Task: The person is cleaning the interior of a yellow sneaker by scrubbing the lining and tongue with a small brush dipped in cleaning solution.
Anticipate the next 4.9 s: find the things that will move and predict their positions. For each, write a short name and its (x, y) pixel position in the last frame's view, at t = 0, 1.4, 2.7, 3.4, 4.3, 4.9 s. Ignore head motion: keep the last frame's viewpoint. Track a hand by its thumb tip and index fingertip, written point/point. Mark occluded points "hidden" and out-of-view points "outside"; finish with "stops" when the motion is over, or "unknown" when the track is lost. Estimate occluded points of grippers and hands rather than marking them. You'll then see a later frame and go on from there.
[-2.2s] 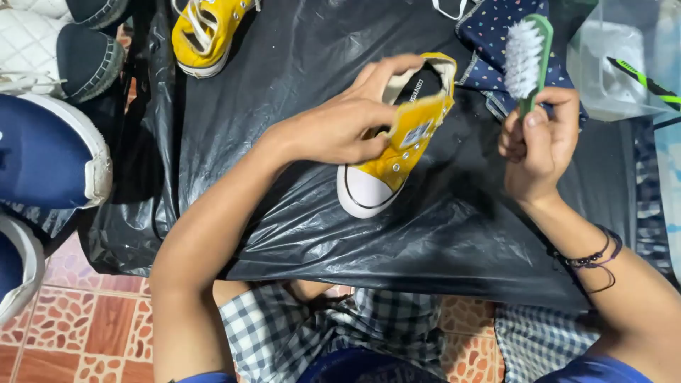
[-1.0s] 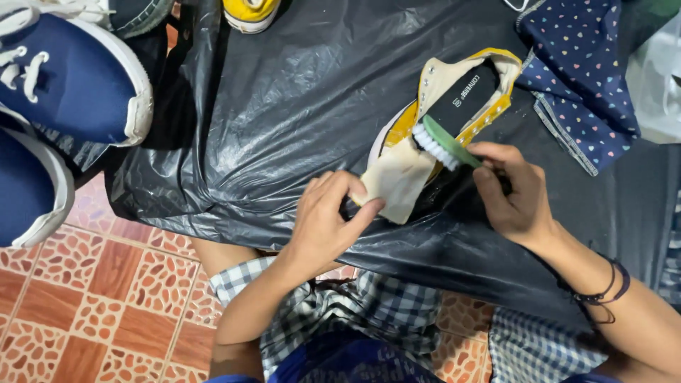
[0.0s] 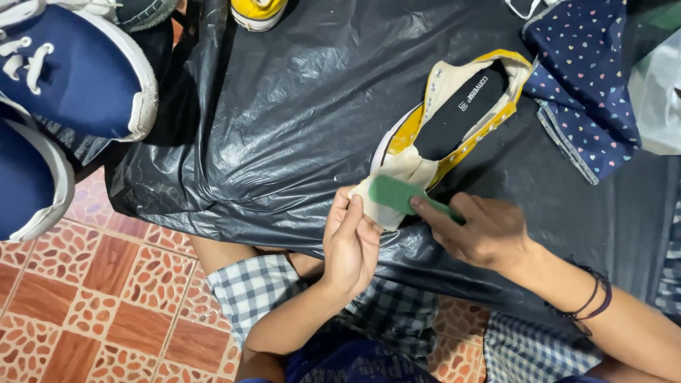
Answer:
yellow sneaker without laces: (447, 126) (444, 124) (449, 125) (448, 126) (451, 120) (480, 132)
green scrub brush with white bristles: (410, 198) (414, 189) (421, 214) (425, 209) (448, 156) (484, 136)
left hand: (354, 197)/(362, 194) (351, 201)/(360, 204) (344, 196)/(354, 203) (342, 196)/(355, 199) (425, 178)/(414, 149) (383, 120)/(400, 110)
right hand: (443, 217)/(414, 197) (444, 222)/(426, 191) (448, 222)/(435, 204) (454, 208)/(444, 207) (470, 174)/(453, 151) (509, 154)/(500, 136)

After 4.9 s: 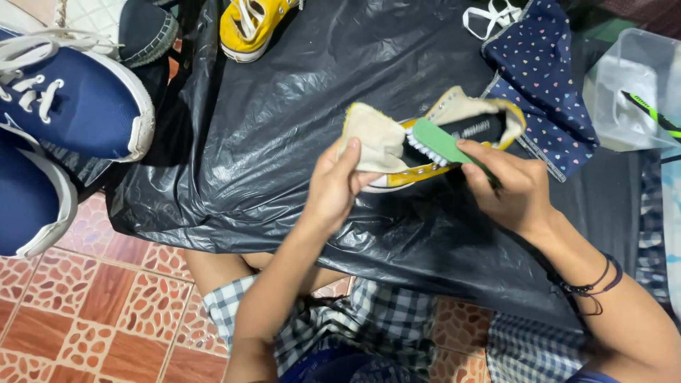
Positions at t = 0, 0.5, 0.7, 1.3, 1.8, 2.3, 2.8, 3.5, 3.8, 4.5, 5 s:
yellow sneaker without laces: (442, 144) (410, 137) (401, 138) (409, 172) stops
green scrub brush with white bristles: (445, 147) (482, 112) (447, 127) (439, 182) (427, 138) (440, 115) (457, 98) (452, 113) (453, 109) (471, 91) (453, 107)
left hand: (354, 138)/(371, 129) (373, 34)/(388, 37) (356, 30)/(366, 24) (420, 107)/(429, 112) (409, 80)/(426, 97) (412, 112)/(435, 86) (415, 130)/(442, 106) (419, 123)/(439, 109) (425, 120)/(442, 104) (409, 97)/(423, 96) (405, 98)/(420, 97)
right hand: (468, 161)/(459, 146) (496, 137)/(504, 111) (470, 150)/(463, 130) (456, 204)/(453, 188) (464, 139)/(449, 142) (456, 129)/(453, 123) (474, 116)/(472, 99) (474, 125)/(463, 113) (472, 128)/(462, 116) (486, 114)/(476, 97) (474, 122)/(465, 109)

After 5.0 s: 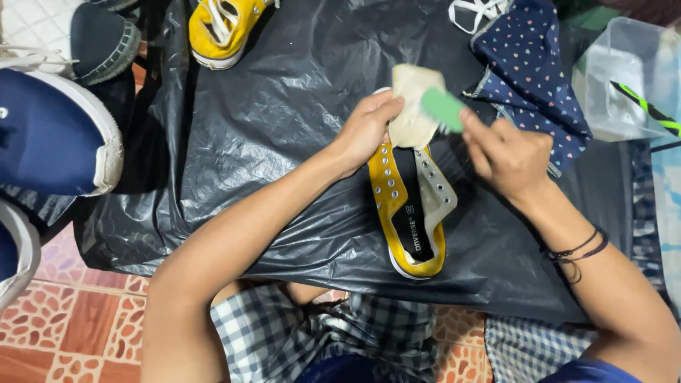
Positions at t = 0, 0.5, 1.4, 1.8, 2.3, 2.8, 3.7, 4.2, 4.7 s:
yellow sneaker without laces: (408, 183) (407, 185) (392, 185) (388, 187) (388, 184) stops
green scrub brush with white bristles: (449, 113) (469, 109) (407, 193) (392, 178) (441, 145) (654, 83) (624, 129) (654, 104) (668, 101)
left hand: (397, 102)/(411, 100) (404, 107)/(390, 50) (368, 198)/(355, 211) (343, 193)/(343, 206) (331, 194)/(341, 192) (340, 197)/(348, 197) stops
right hand: (472, 128)/(461, 114) (494, 129)/(489, 110) (444, 213)/(428, 190) (425, 226)/(414, 175) (473, 183)/(461, 151) (674, 106)/outside (625, 140)/(632, 126) (664, 101)/(665, 96) outside

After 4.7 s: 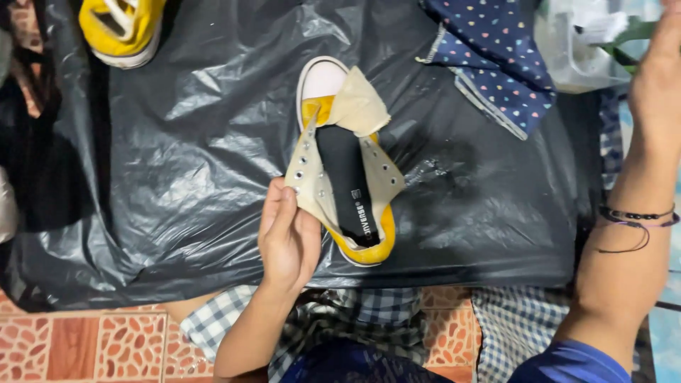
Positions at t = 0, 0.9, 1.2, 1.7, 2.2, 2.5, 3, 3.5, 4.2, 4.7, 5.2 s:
yellow sneaker without laces: (344, 162) (343, 162) (343, 162) (344, 163) (345, 162) (346, 162) (345, 161) (345, 163) (342, 162) (335, 168) (331, 170)
green scrub brush with white bristles: (619, 37) (620, 28) (620, 30) (614, 29) (611, 31) (607, 29) outside (618, 22) outside (350, 147) (333, 168)
left hand: (288, 191)/(296, 191) (286, 188)/(294, 189) (287, 188)/(294, 187) (288, 188)/(296, 187) (291, 187)/(299, 186) (290, 188)/(298, 188) (289, 184)/(298, 185) (290, 186)/(297, 186) (287, 184)/(295, 187) (270, 184)/(282, 189) (268, 187)/(277, 195)
right hand: (670, 22)/outside (651, 12)/(642, 6) (642, 14)/outside (642, 13)/outside (638, 18)/(634, 1) (631, 15)/outside outside (650, 6)/outside outside/(650, 39) (378, 153)/(378, 165) (360, 169)/(357, 161)

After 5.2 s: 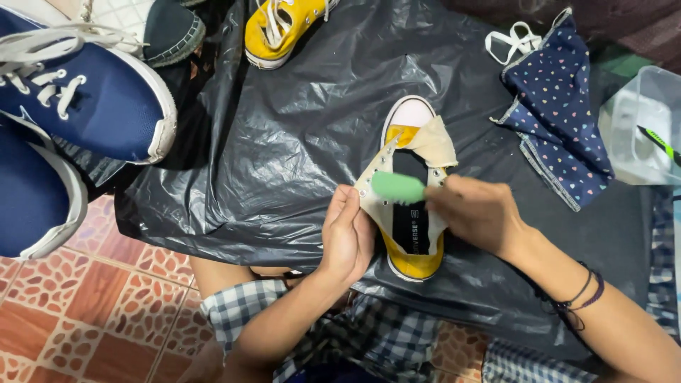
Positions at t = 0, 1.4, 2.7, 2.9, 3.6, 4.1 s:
green scrub brush with white bristles: (409, 189) (398, 185) (415, 183) (420, 159) (414, 175) (419, 230)
right hand: (433, 197)/(431, 189) (421, 205)/(412, 189) (444, 196)/(429, 175) (442, 187)/(435, 160) (438, 207)/(432, 171) (461, 251)/(439, 229)

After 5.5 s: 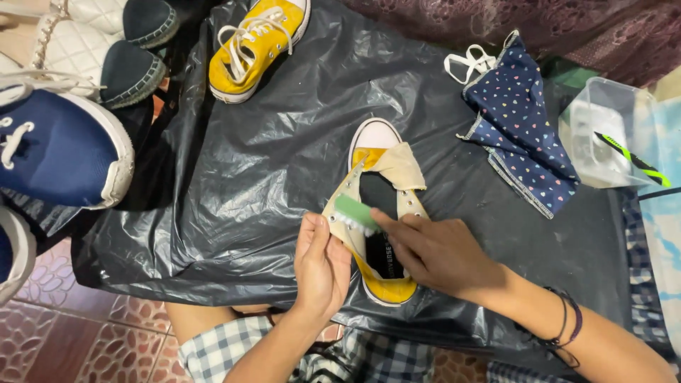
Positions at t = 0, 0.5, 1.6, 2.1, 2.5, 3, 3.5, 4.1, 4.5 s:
green scrub brush with white bristles: (362, 215) (352, 210) (357, 200) (350, 216) (379, 167) (365, 183) (356, 204) (382, 168) (366, 193)
right hand: (397, 238)/(375, 217) (385, 233)/(364, 208) (387, 224)/(370, 200) (385, 235)/(364, 213) (404, 184)/(396, 163) (399, 205)/(378, 180) (391, 227)/(368, 203) (414, 185)/(401, 163) (399, 206)/(380, 192)

